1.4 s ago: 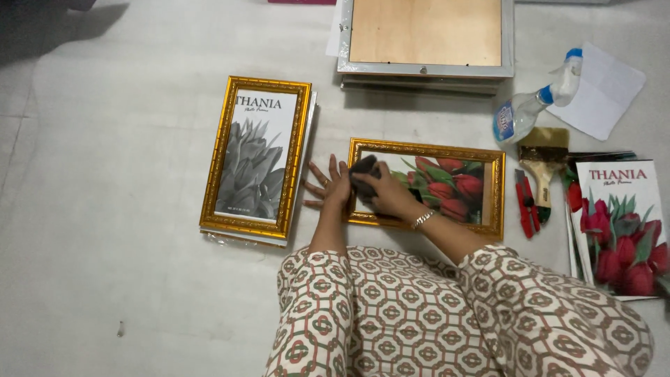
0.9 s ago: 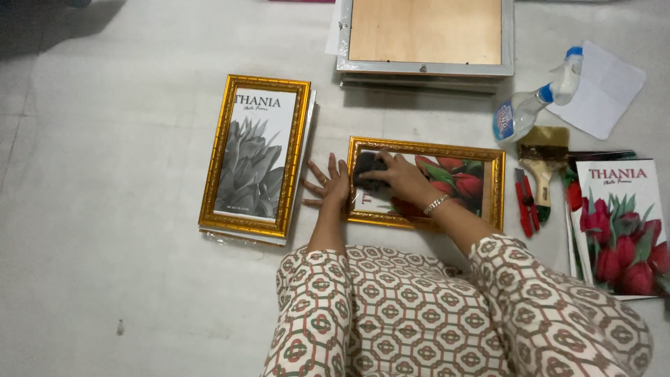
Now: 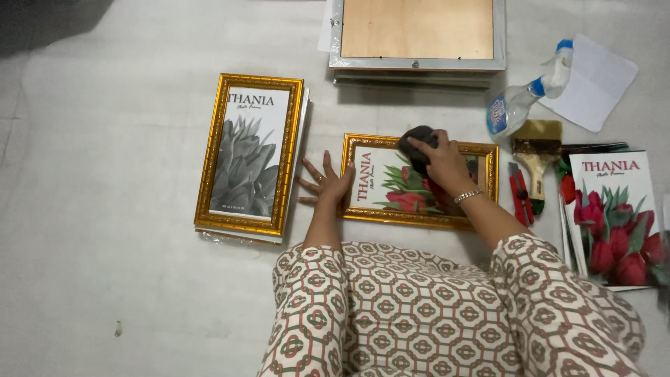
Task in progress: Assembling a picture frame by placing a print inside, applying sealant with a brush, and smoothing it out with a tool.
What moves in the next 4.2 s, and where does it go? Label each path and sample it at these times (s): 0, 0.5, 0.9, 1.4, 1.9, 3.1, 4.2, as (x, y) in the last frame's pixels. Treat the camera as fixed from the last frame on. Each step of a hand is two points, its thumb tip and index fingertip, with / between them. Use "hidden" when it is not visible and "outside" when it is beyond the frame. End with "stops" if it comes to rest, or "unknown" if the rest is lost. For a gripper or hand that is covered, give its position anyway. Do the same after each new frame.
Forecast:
dark wiping cloth: (418, 147) (425, 201) (448, 151) (458, 181) (461, 182) (448, 201) (340, 182)
left hand: (352, 160)/(324, 153) (354, 159)/(323, 150) (354, 158)/(323, 149) (355, 160)/(324, 151) (355, 159)/(323, 151) (352, 160)/(322, 150) (336, 183)/(343, 175)
right hand: (431, 165)/(412, 140) (448, 222)/(415, 205) (458, 176)/(440, 146) (480, 194)/(449, 182) (475, 206)/(450, 179) (453, 216)/(445, 182) (472, 163)/(476, 146)

